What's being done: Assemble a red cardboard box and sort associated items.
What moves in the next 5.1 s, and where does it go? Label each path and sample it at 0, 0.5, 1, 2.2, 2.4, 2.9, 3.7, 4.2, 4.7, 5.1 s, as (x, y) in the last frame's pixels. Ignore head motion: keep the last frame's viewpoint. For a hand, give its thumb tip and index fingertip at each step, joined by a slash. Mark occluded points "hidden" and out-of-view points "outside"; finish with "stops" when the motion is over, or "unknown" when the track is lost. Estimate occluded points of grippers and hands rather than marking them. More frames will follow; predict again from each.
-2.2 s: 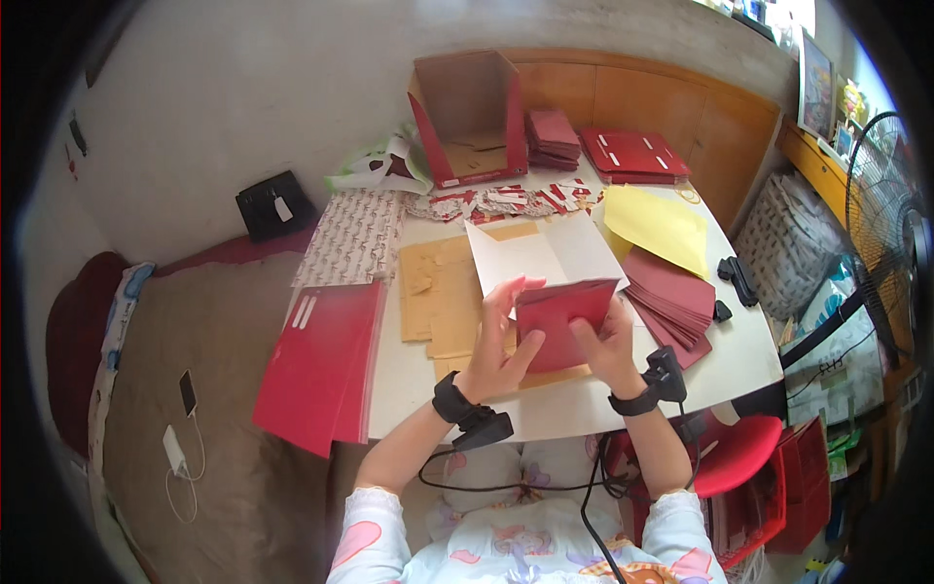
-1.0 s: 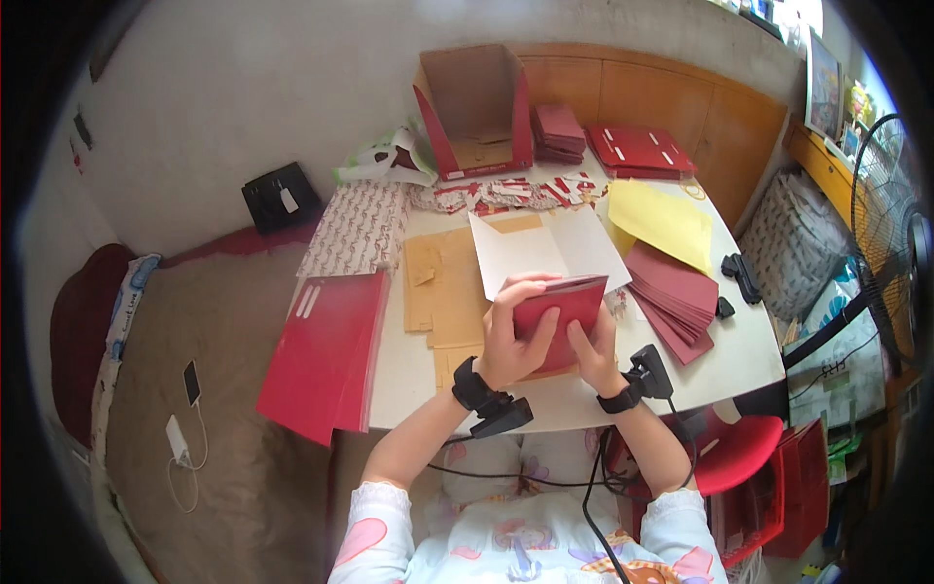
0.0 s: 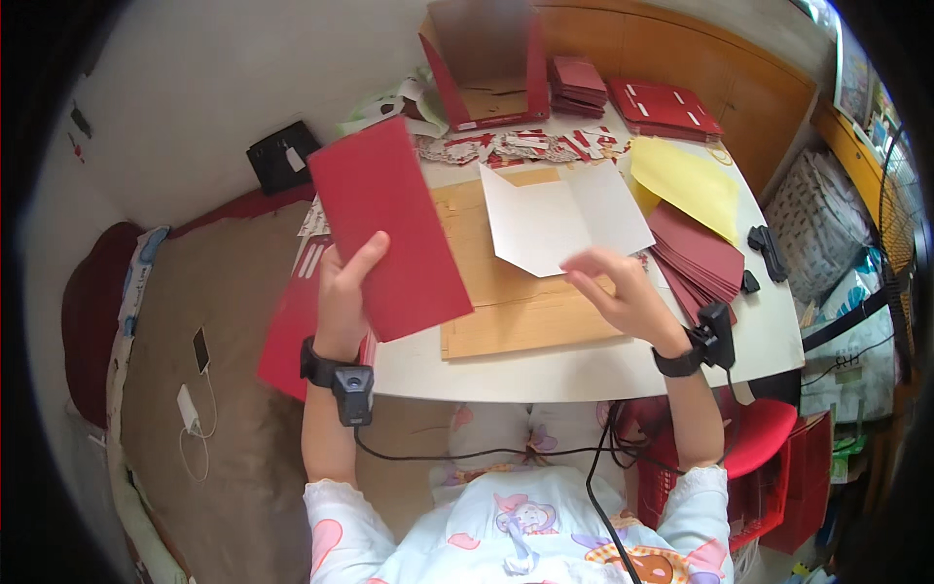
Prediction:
stack of red folded cards: (390, 229) (363, 268) (367, 274) (419, 336) (410, 342) (418, 347) (387, 323) (426, 326) (412, 323) (397, 314)
folded brown cardboard piece: (528, 310) (521, 313) (517, 307) (534, 313) (534, 313) (537, 318) (539, 302) (540, 292) (528, 305) (521, 304)
white creased paper sheet: (563, 218) (563, 218) (563, 218) (555, 177) stops
left hand: (383, 236)/(396, 225) (350, 273)/(362, 261) (355, 279)/(367, 270) (406, 338)/(420, 334) (397, 344)/(412, 337) (405, 348)/(419, 347) (373, 336)/(398, 295) (414, 340)/(419, 311) (400, 337)/(405, 314) (391, 329)/(393, 310)
right hand: (576, 284)/(571, 268) (590, 355)/(586, 315) (597, 336)/(594, 312) (614, 218)/(602, 188) (618, 262)/(609, 233) (603, 288)/(610, 253) (636, 253)/(629, 252) (614, 257)/(618, 244) (619, 275)/(622, 251) (621, 297)/(598, 280)

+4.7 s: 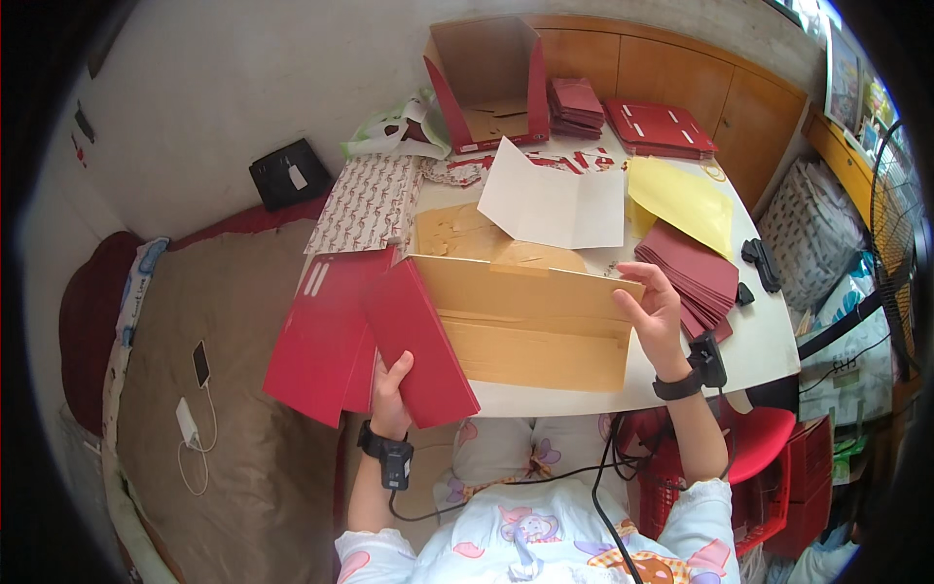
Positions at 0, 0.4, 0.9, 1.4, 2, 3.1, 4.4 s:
stack of red folded cards: (419, 342) (403, 333) (400, 330) (396, 329) (397, 329) (396, 336) (404, 354)
folded brown cardboard piece: (531, 323) (525, 322) (530, 314) (526, 308) (528, 311) (518, 319) (563, 291)
left hand: (407, 354)/(411, 332) (397, 347)/(398, 329) (391, 334)/(400, 323) (391, 335)/(405, 326) (390, 337)/(402, 328) (389, 352)/(390, 332) (390, 379)/(392, 321)
right hand: (618, 292)/(620, 269) (620, 313)/(598, 297) (618, 303)/(599, 282) (619, 323)/(621, 264) (613, 348)/(620, 270) (605, 341)/(619, 320) (665, 314)/(662, 290)

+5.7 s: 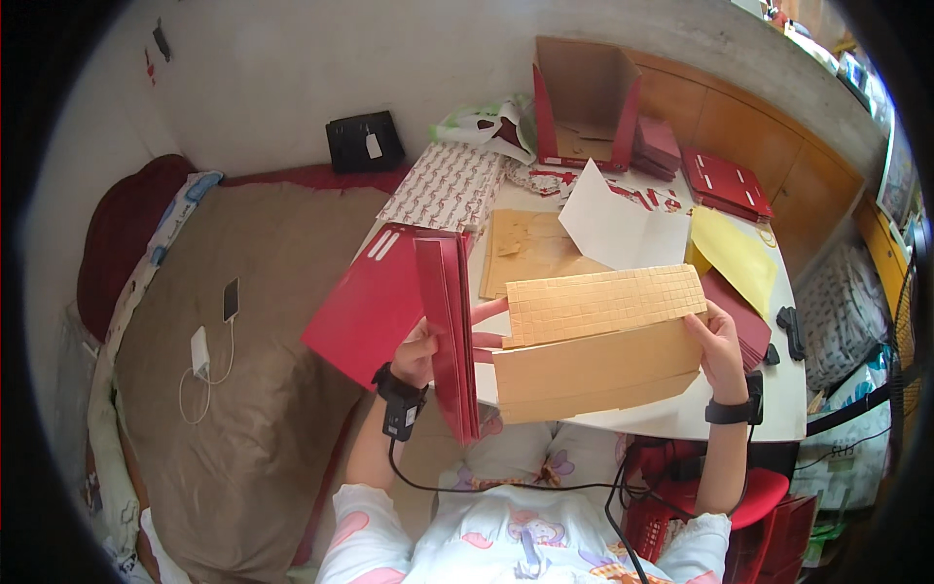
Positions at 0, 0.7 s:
stack of red folded cards: (448, 333) (480, 343)
left hand: (434, 344)/(480, 294) (457, 356)/(491, 323)

